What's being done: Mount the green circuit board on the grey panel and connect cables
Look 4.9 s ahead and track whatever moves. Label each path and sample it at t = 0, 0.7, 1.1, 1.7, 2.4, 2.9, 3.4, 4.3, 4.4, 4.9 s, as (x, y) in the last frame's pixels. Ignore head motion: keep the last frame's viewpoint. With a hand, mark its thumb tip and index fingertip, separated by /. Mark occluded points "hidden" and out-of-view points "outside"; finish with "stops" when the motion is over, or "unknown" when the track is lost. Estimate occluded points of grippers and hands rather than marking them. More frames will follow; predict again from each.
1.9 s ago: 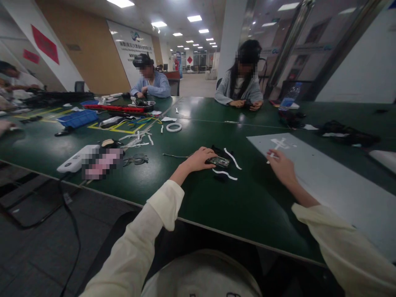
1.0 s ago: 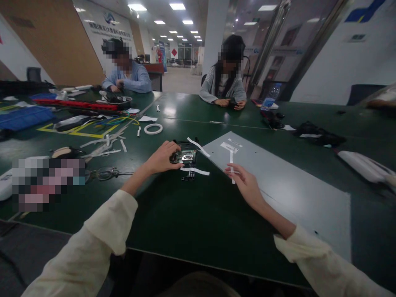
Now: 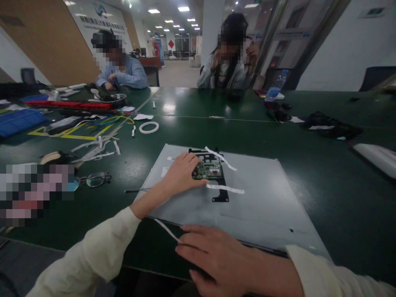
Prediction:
green circuit board with black bracket and cables: (209, 171) (223, 184) (217, 182) (213, 181) (216, 184) (217, 183) (224, 192) (222, 180) stops
grey panel: (226, 191) (219, 200) (212, 195) stops
white tape strip: (168, 231) (166, 241) (163, 220) (168, 219) (255, 147) (244, 154) (242, 155) (245, 151) (245, 148) (242, 152)
left hand: (207, 182)/(201, 166) (224, 199)/(216, 180) (216, 194)/(212, 175) (191, 166)/(195, 161) (205, 192)/(211, 177) (205, 192)/(211, 176) (220, 191)/(223, 181) (221, 170)/(218, 156) (221, 170)/(218, 156) (220, 170)/(220, 158)
right hand: (193, 278)/(176, 257) (192, 288)/(173, 266) (184, 262)/(166, 246) (189, 254)/(168, 244) (246, 165)/(241, 154) (240, 171)/(235, 161) (235, 171)/(232, 163) (237, 168)/(234, 157) (235, 167)/(233, 154) (231, 168)/(230, 158)

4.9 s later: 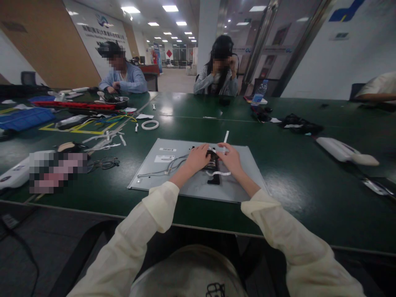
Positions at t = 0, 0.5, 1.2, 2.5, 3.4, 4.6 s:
green circuit board with black bracket and cables: (211, 163) (211, 163) (211, 164) (211, 164) (201, 160) (201, 160)
left hand: (209, 154)/(210, 146) (208, 155)/(211, 149) (207, 155)/(210, 151) (208, 155)/(208, 151) (216, 166)/(213, 175) (212, 172)/(210, 175)
right hand: (217, 152)/(217, 146) (217, 153)/(218, 147) (220, 156)/(216, 149) (223, 158)/(220, 153) (224, 165)/(217, 158) (222, 170)/(216, 160)

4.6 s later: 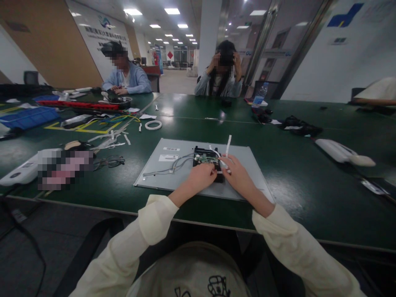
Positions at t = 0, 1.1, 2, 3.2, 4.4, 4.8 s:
white tape strip: (228, 146) (236, 144) (230, 147) (194, 146) (193, 152) (194, 152)
left hand: (215, 171)/(213, 174) (212, 150)/(212, 150) (211, 163)/(208, 163) (191, 133)/(193, 143) (190, 141)/(191, 141) (185, 133)/(194, 138)
right hand: (225, 169)/(219, 159) (235, 166)/(230, 155) (225, 167)/(225, 157) (198, 152)/(195, 145) (193, 159)/(191, 163) (194, 158)/(189, 163)

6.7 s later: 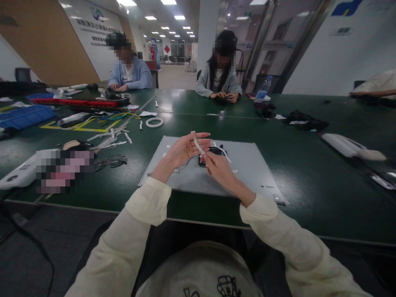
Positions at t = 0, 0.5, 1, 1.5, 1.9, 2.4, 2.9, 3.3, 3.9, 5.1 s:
white tape strip: (198, 146) (198, 145) (196, 147) (193, 145) (191, 152) (191, 148) (186, 148) (187, 151) (189, 155) (190, 158)
left hand: (195, 133)/(207, 135) (198, 137)/(208, 134) (192, 134)/(200, 132) (192, 131)/(206, 137) (197, 138)/(205, 142) (188, 131)/(201, 135) (187, 135)/(196, 138) (188, 138)/(193, 142) (192, 144)/(188, 151) (193, 149)/(188, 152)
right hand: (204, 156)/(201, 163) (206, 153)/(207, 164) (202, 158)/(201, 169) (202, 158)/(200, 166) (200, 162)/(197, 170) (201, 159)/(196, 152) (200, 162)/(192, 159) (200, 164)/(190, 157) (198, 169)/(191, 166) (193, 170)/(189, 168)

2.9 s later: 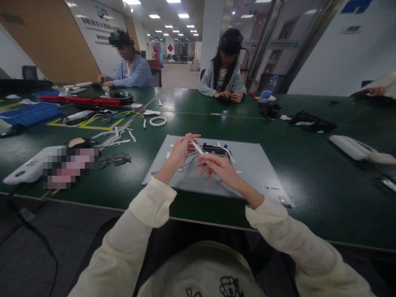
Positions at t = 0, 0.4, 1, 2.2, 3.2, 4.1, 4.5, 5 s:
white tape strip: (197, 148) (197, 150) (196, 154) (195, 157) (194, 158) (194, 161) (196, 153) (196, 153)
left hand: (192, 134)/(200, 137) (192, 137)/(198, 141) (196, 143)/(192, 150) (196, 148)/(192, 151) (197, 149)/(191, 151) (194, 147)/(190, 150) (193, 149)/(190, 153) (203, 151)/(202, 152)
right hand: (205, 162)/(197, 159) (204, 164)/(194, 157) (203, 168)/(196, 166) (197, 170)/(193, 168) (192, 171)/(189, 171) (205, 167)/(201, 167) (235, 160)/(235, 164) (232, 168)/(234, 171)

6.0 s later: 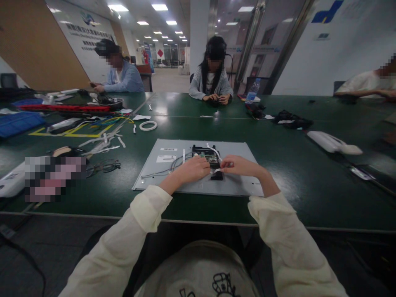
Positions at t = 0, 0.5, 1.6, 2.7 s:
green circuit board with black bracket and cables: (206, 158) (206, 158) (205, 154) (269, 145)
grey panel: (202, 167) (202, 167) (203, 167) (275, 154)
white tape strip: (184, 156) (184, 156) (184, 165) (245, 134)
left hand: (209, 173)/(207, 173) (210, 176)/(208, 174) (186, 148)/(184, 154) (185, 149)/(183, 156)
right hand: (222, 171)/(221, 170) (222, 171)/(222, 170) (197, 190)/(189, 164) (237, 143)/(244, 136)

